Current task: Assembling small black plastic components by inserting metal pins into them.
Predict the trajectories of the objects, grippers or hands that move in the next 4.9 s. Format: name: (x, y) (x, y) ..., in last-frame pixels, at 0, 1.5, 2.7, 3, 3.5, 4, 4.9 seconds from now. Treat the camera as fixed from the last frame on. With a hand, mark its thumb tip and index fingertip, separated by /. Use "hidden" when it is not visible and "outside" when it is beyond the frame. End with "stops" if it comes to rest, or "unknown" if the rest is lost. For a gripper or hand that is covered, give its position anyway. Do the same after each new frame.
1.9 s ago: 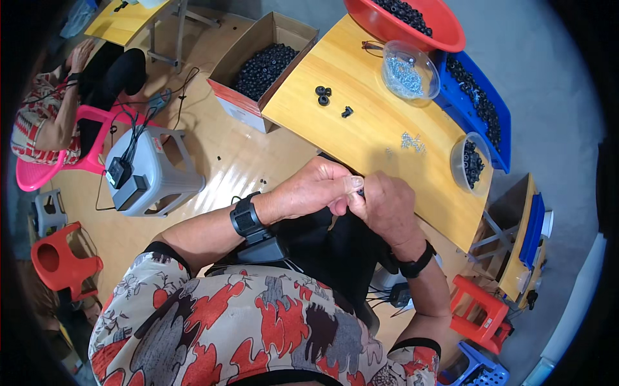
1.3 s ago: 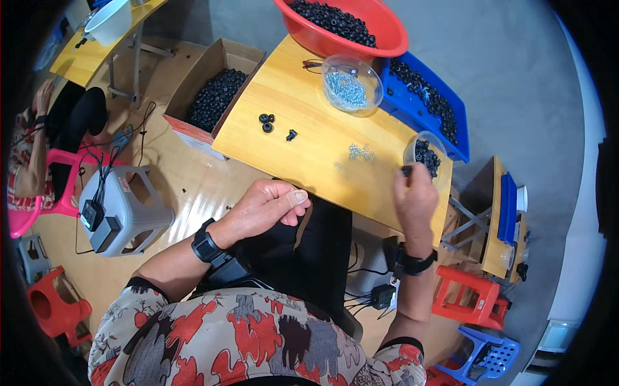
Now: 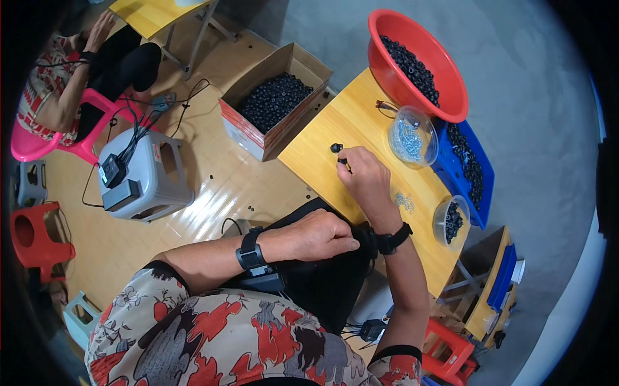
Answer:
left hand: (354, 244)/(340, 246) (344, 237)/(342, 232) (347, 234)/(345, 228) (347, 235)/(345, 229) (346, 236)/(345, 230) (348, 238)/(345, 230) (351, 242)/(346, 234)
right hand: (340, 165)/(345, 157) (405, 218)/(408, 216) (388, 208)/(392, 205) (399, 212)/(401, 207) (378, 197)/(382, 196) (408, 196)/(414, 194) (357, 181)/(363, 177)

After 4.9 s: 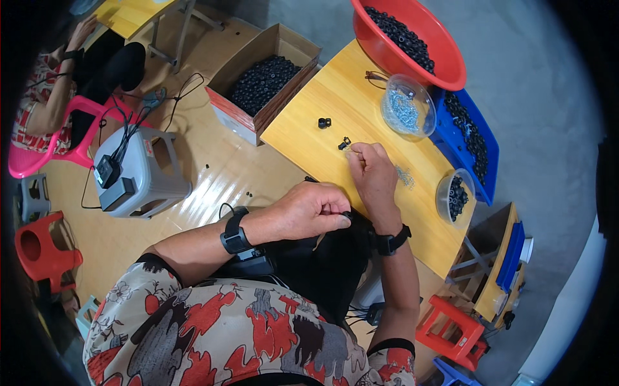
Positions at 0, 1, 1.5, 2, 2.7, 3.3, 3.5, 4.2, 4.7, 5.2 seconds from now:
black plastic ring component: (347, 215) (344, 214) (339, 213) (338, 213) (343, 206) (344, 209) (347, 210) (347, 204) (350, 207) (349, 199)
small metal pin: hidden hidden hidden hidden (375, 199) (359, 207) (353, 210) (355, 208) (361, 207) (375, 205)
left hand: (346, 223)/(340, 214) (340, 222)/(337, 215) (335, 220)/(334, 215) (336, 220)/(332, 213) (340, 214)/(339, 207) (342, 216)/(342, 209) (344, 216)/(346, 208) (343, 214)/(353, 200) (347, 216)/(358, 200) (345, 207)/(356, 198)
right hand: (350, 157)/(357, 153) (404, 196)/(407, 194) (403, 191)/(407, 188) (406, 179)/(408, 175) (383, 202)/(387, 197) (356, 212)/(359, 208) (359, 212)/(362, 207) (359, 212)/(363, 210) (365, 210)/(370, 207) (379, 206)/(383, 204)

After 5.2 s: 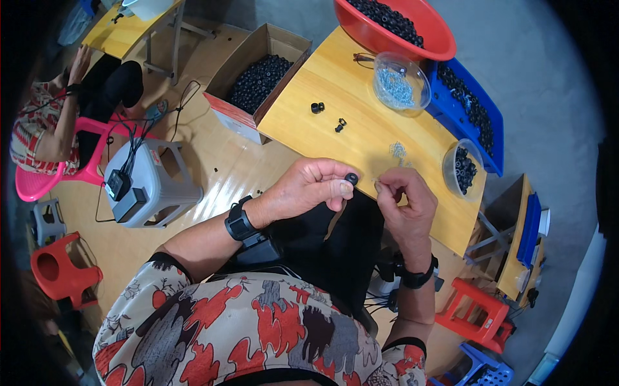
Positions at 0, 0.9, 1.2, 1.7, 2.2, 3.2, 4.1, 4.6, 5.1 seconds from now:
black plastic ring component: (351, 179) (348, 185) (347, 188) (349, 191) (349, 173) (351, 176) (350, 182) (348, 187) (347, 195)
small black plastic clip: (342, 122) (342, 122) (342, 122) (342, 122) (342, 122) (352, 126) (354, 181) hidden hidden
small metal pin: (377, 182) (360, 186) hidden hidden hidden hidden hidden hidden hidden
left hand: (347, 187)/(358, 178) (346, 194)/(351, 181) (346, 198)/(351, 185) (349, 200)/(357, 185) (346, 178)/(353, 169) (351, 184)/(355, 170) (348, 192)/(354, 176) (349, 196)/(354, 179) (348, 204)/(353, 192)
right hand: (382, 183)/(385, 180) (367, 187)/(368, 182) (360, 189)/(359, 181) (362, 196)/(358, 188) (366, 168)/(365, 157) (352, 129)/(351, 121) (361, 186)/(359, 173) (360, 190)/(357, 179) (356, 197)/(354, 187)

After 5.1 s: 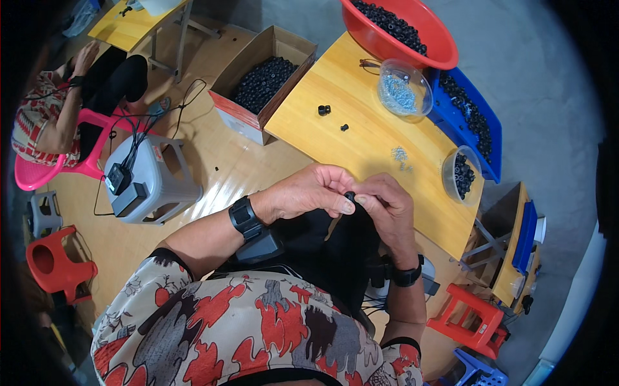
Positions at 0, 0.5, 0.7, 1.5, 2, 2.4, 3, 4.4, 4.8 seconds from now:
black plastic ring component: (350, 196) (356, 190) (356, 191) (352, 190) (353, 178) (351, 183) (352, 189) (359, 200) (360, 209)
left hand: (352, 205)/(356, 193) (349, 187)/(359, 186) (349, 187)/(359, 185) (348, 192)/(357, 185) (346, 176)/(351, 182) (346, 170)/(352, 182) (346, 169)/(352, 184) (354, 199)/(358, 210) (357, 206)/(349, 220)
right hand: (359, 198)/(357, 189) (361, 194)/(358, 183) (363, 192)/(359, 180) (361, 192)/(358, 181) (350, 195)/(365, 176) (344, 188)/(360, 176) (344, 191)/(362, 183) (349, 209)/(369, 203) (344, 219)/(369, 209)

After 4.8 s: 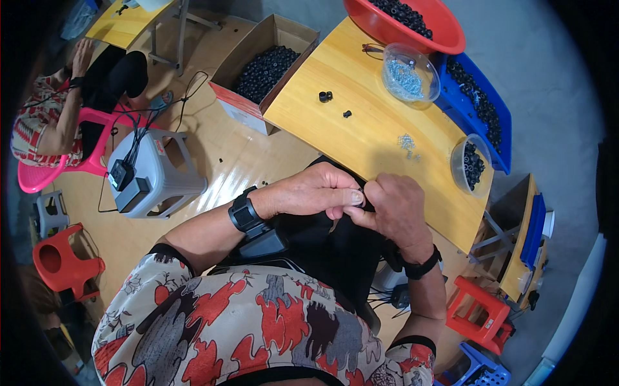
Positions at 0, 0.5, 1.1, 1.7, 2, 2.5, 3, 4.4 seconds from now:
black plastic ring component: (365, 200) (363, 208) (362, 213) (363, 209) (360, 215) (365, 200) (368, 195) (370, 192)
left hand: (360, 196)/(353, 211) (359, 201)/(347, 216) (355, 214)/(349, 224) (357, 209)/(353, 218) (355, 211)/(351, 221) (358, 203)/(365, 204) (360, 196)/(366, 195) (364, 190)/(365, 203)
right hand: (348, 211)/(374, 199) (344, 217)/(371, 200) (348, 221)/(372, 211) (345, 219)/(370, 207) (343, 221)/(367, 210) (353, 208)/(375, 197) (356, 203)/(378, 190) (373, 202)/(368, 181)

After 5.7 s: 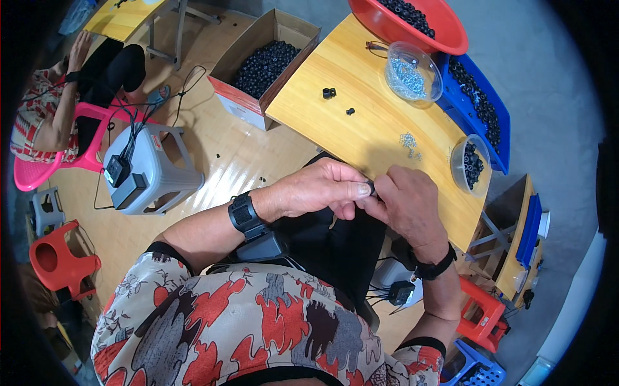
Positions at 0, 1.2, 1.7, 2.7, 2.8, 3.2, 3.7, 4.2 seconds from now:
black plastic ring component: (371, 187) (371, 177) (371, 181) (365, 194) (365, 195) (362, 196) (367, 191) hidden
left hand: (366, 186)/(370, 197) (367, 183)/(369, 188) (368, 187)/(376, 179) (360, 202)/(365, 195) (359, 203)/(364, 196) (358, 204)/(362, 195) (362, 198)/(358, 198) (358, 168)/(363, 169)
right hand: (357, 202)/(382, 192) (329, 237)/(334, 231) (337, 238)/(341, 234) (378, 197)/(380, 188) (378, 198)/(380, 188) (372, 202)/(370, 190) (373, 196)/(368, 185) (375, 156)/(374, 142)

